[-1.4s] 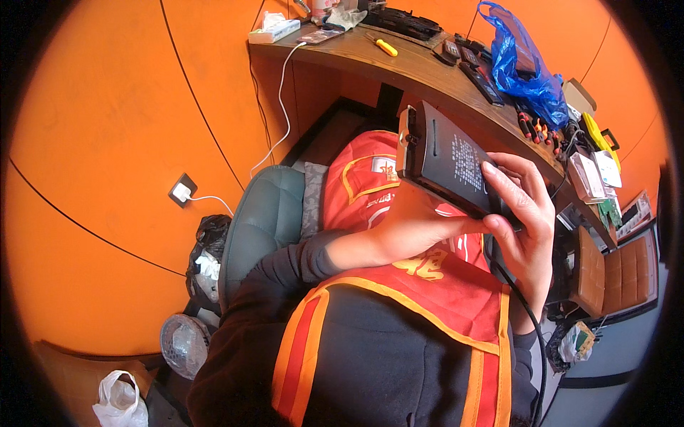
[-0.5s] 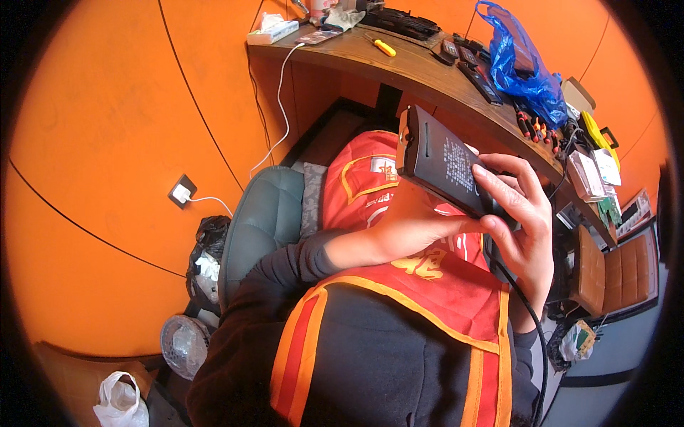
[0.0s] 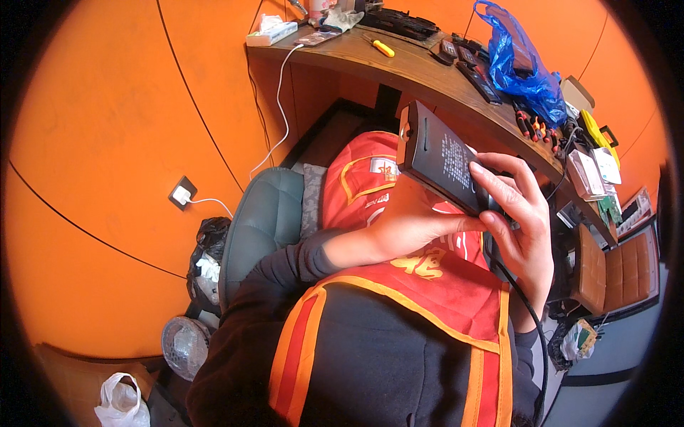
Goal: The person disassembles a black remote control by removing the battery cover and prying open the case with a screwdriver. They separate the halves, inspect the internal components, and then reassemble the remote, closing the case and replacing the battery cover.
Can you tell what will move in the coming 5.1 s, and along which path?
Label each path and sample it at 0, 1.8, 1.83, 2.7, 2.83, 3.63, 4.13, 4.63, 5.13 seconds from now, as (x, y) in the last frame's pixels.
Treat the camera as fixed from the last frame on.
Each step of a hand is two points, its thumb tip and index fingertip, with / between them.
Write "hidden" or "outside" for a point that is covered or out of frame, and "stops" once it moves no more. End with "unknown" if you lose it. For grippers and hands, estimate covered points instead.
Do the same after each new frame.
black OVT remote control: (449, 168) (437, 152) (438, 152) (395, 255) (394, 256) (442, 178) (438, 192) (432, 147) (439, 152)
left hand: (478, 223)/(478, 166) (394, 130)/(416, 117) (394, 131)/(414, 114) (381, 355)/(408, 164) (381, 359)/(380, 144) (423, 226)/(426, 100) (374, 263)/(433, 107) (460, 180)/(452, 130) (466, 187)/(453, 138)
right hand: (479, 215)/(470, 169) (496, 211)/(515, 173) (498, 212)/(516, 175) (493, 257)/(519, 171) (493, 257)/(519, 171) (487, 293)/(522, 225) (476, 293)/(502, 273) (470, 209)/(480, 164) (471, 194)/(471, 161)

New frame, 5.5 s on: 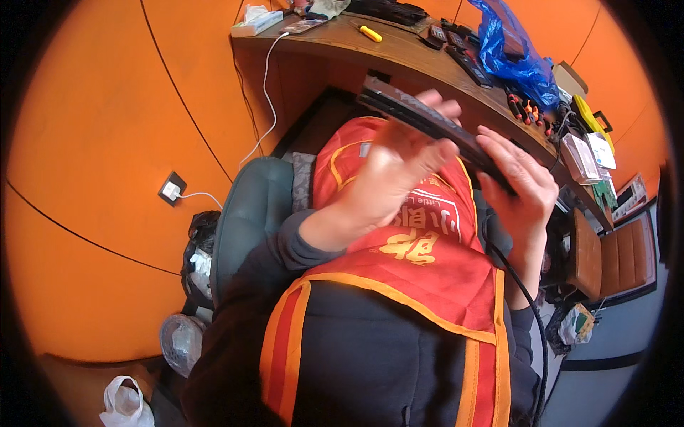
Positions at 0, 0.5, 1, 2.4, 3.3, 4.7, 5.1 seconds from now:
black OVT remote control: (444, 131) (453, 168) (446, 177) (464, 151) (465, 175) (469, 175) (501, 169)
left hand: (447, 145)/(433, 93) (393, 170)/(417, 137) (370, 177)/(401, 148) (404, 153)/(423, 124) (419, 184)/(430, 158) (385, 172)/(370, 130) (425, 157)/(421, 135)
right hand: (480, 171)/(484, 139) (501, 193)/(502, 162) (489, 210)/(497, 170) (500, 178)/(510, 150) (504, 208)/(519, 181) (530, 239)/(557, 202) (538, 220)/(572, 175)

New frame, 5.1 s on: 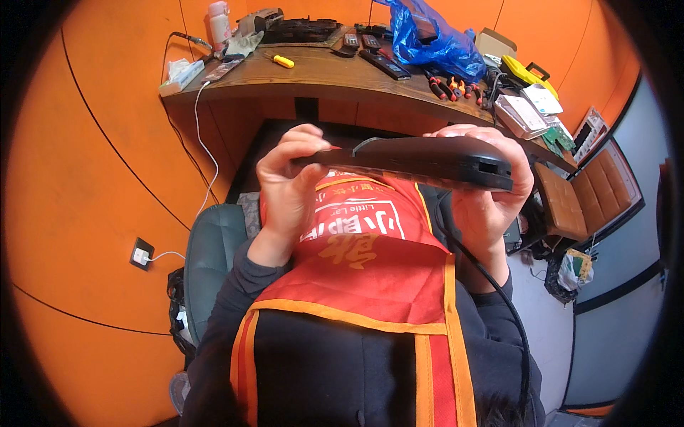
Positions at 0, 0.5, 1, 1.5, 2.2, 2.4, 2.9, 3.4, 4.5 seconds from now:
black OVT remote control: (395, 158) (362, 184) (341, 195) (351, 165) (358, 163) (365, 171) (372, 175) (373, 184) (379, 168)
left hand: (326, 171)/(318, 152) (371, 234)/(372, 189) (354, 216)/(334, 198) (369, 188)/(346, 124) (352, 176)/(320, 94) (369, 185)/(326, 97) (378, 208)/(343, 121) (385, 220)/(358, 139) (361, 199)/(357, 168)
right hand: (448, 196)/(470, 136) (378, 210)/(376, 178) (360, 217)/(358, 190) (372, 204)/(361, 166) (379, 198)/(365, 147) (379, 178)/(373, 140) (390, 194)/(371, 142) (394, 196)/(373, 152) (397, 185)/(386, 147)

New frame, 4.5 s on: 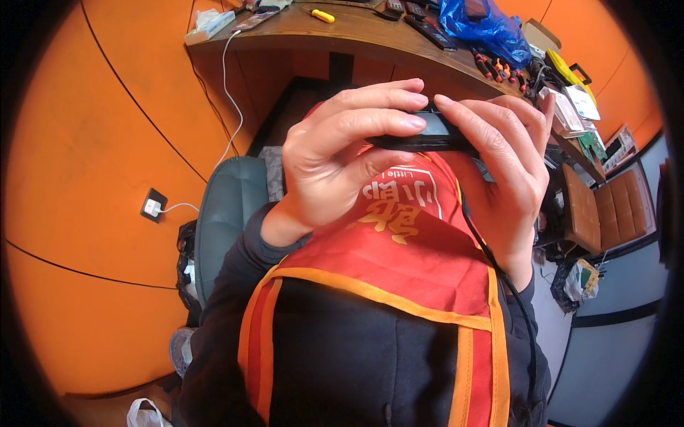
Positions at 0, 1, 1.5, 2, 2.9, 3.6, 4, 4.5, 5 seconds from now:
black OVT remote control: (440, 132) (425, 108) (421, 103) (415, 90) (373, 67) (300, 39) (305, 14) outside outside
black battery cover: (386, 15) (386, 15) (386, 15) (386, 15) (386, 15) (386, 15) (386, 15) (407, 5) (384, 9)
left hand: (415, 163)/(420, 127) (370, 155)/(337, 85) (350, 140)/(316, 88) (331, 96)/(327, 73) (356, 84)/(378, 88) (280, 40)/(316, 39) (294, 10)/(306, 14) outside (371, 2)/(359, 1)
right hand: (452, 155)/(449, 111) (504, 140)/(520, 110) (504, 149)/(533, 98) (490, 119)/(493, 79) (426, 7)/outside (438, 3)/outside (404, 15)/(401, 10) (415, 19)/(416, 22) (402, 19)/(391, 25)

